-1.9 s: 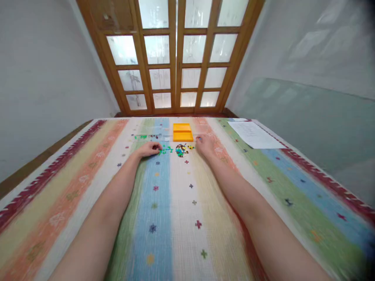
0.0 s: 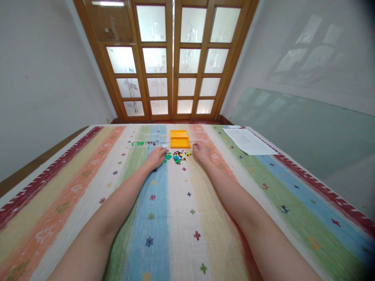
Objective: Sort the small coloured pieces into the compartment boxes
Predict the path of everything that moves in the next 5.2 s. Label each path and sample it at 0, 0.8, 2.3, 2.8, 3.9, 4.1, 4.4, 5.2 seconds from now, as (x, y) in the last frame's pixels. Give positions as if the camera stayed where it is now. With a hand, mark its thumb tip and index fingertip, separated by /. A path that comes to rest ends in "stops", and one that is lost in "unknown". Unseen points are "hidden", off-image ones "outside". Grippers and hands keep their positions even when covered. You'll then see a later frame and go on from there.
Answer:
small green pieces: (166, 151) (164, 151) (137, 143) hidden hidden hidden hidden hidden
small green pieces: hidden hidden (162, 163) (162, 163) (164, 155) (161, 150) (152, 146) (136, 143)
left hand: (165, 154)/(170, 152) (162, 155)/(167, 154) (135, 144)/(137, 141) (157, 153)/(159, 153) (166, 157)/(167, 157) (163, 153)/(164, 152) (154, 148)/(155, 145) (138, 145)/(138, 141)

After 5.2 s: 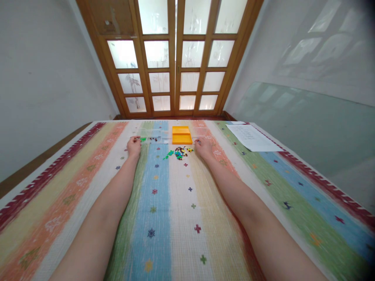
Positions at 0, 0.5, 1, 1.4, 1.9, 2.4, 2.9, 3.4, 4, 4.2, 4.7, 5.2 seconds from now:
small green pieces: hidden (165, 158) (164, 156) (164, 154) (167, 152) (166, 152) (166, 152) (164, 147) (137, 139) (139, 139) hidden hidden
left hand: (140, 141)/(140, 137) (140, 142)/(141, 137) (164, 158)/(163, 158) (165, 157)/(164, 157) (167, 154)/(170, 155) (164, 154)/(168, 154) (166, 155)/(168, 155) (165, 150)/(166, 150) (137, 141)/(137, 137) (139, 141)/(138, 136) (167, 156)/(169, 155) (167, 156)/(168, 156)

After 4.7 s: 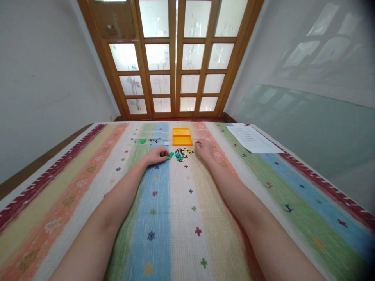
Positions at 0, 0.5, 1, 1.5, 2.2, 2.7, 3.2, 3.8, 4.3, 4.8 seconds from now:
small green pieces: (169, 156) (168, 155) (168, 155) (167, 155) (165, 154) (153, 142) (139, 141) hidden hidden hidden
left hand: (168, 158)/(169, 157) (168, 157)/(168, 158) (168, 158)/(169, 158) (168, 157)/(168, 157) (166, 157)/(167, 157) (155, 143)/(155, 143) (140, 141)/(140, 139) (175, 157)/(180, 153) (175, 156)/(179, 154) (162, 144)/(165, 142)
right hand: (197, 144)/(196, 144) (198, 144)/(195, 144) (197, 144)/(195, 144) (197, 144)/(195, 144) (197, 144)/(195, 144) (198, 144)/(196, 144) (198, 144)/(196, 144) (198, 144)/(195, 144) (197, 144)/(195, 144) (190, 146)/(188, 146)

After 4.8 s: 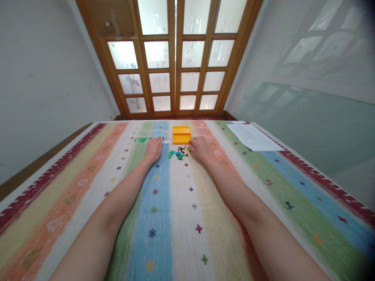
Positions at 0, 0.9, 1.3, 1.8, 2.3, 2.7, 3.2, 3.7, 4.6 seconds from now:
left hand: (162, 143)/(165, 140) (160, 145)/(162, 143) (168, 150)/(171, 149) stops
right hand: (190, 144)/(189, 145) (186, 149)/(185, 150) (193, 142)/(192, 142) (205, 138)/(205, 138) (196, 142)/(195, 142) (195, 142)/(192, 141) (183, 150)/(179, 149) (179, 151)/(179, 152) (178, 152)/(176, 153)

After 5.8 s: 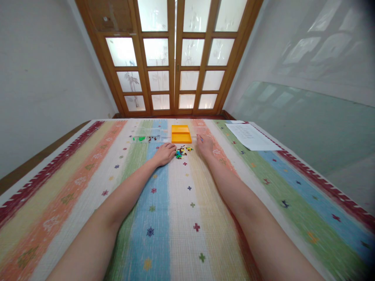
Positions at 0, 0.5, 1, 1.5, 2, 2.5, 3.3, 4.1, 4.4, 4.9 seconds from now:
small yellow pieces: hidden (190, 149) (190, 149) (190, 149) (190, 149) (189, 149) (184, 148) (183, 148) (183, 148) (180, 146)
left hand: (176, 152)/(178, 151) (175, 153)/(177, 151) (173, 151)/(176, 151) (169, 146)/(173, 144) (153, 139)/(155, 137) (156, 141)/(157, 137) (177, 154)/(179, 150) (178, 156)/(181, 152) (178, 156)/(181, 153) (177, 151)/(182, 147)
right hand: (198, 136)/(196, 138) (199, 136)/(196, 136) (198, 137)/(196, 137) (197, 137)/(195, 138) (195, 140)/(192, 140) (193, 149)/(191, 150) (188, 150)/(184, 150) (184, 149)/(184, 151) (185, 149)/(183, 150) (183, 147)/(182, 148)

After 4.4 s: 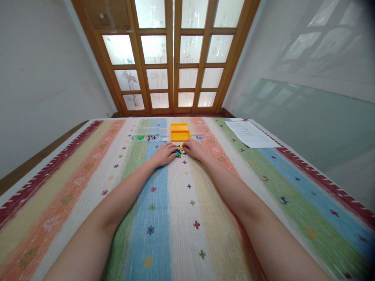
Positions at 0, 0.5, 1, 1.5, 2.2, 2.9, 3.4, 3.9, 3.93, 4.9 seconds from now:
small yellow pieces: (182, 147) (180, 144) (170, 141) (162, 138) stops
right hand: (184, 148)/(183, 149) (182, 145)/(181, 147) (182, 145)/(180, 145) (181, 144)/(179, 144) (185, 146)/(182, 146) (184, 146)/(183, 147) (189, 142)/(185, 141) (186, 143)/(184, 140) (185, 143)/(183, 141) (185, 145)/(184, 146)

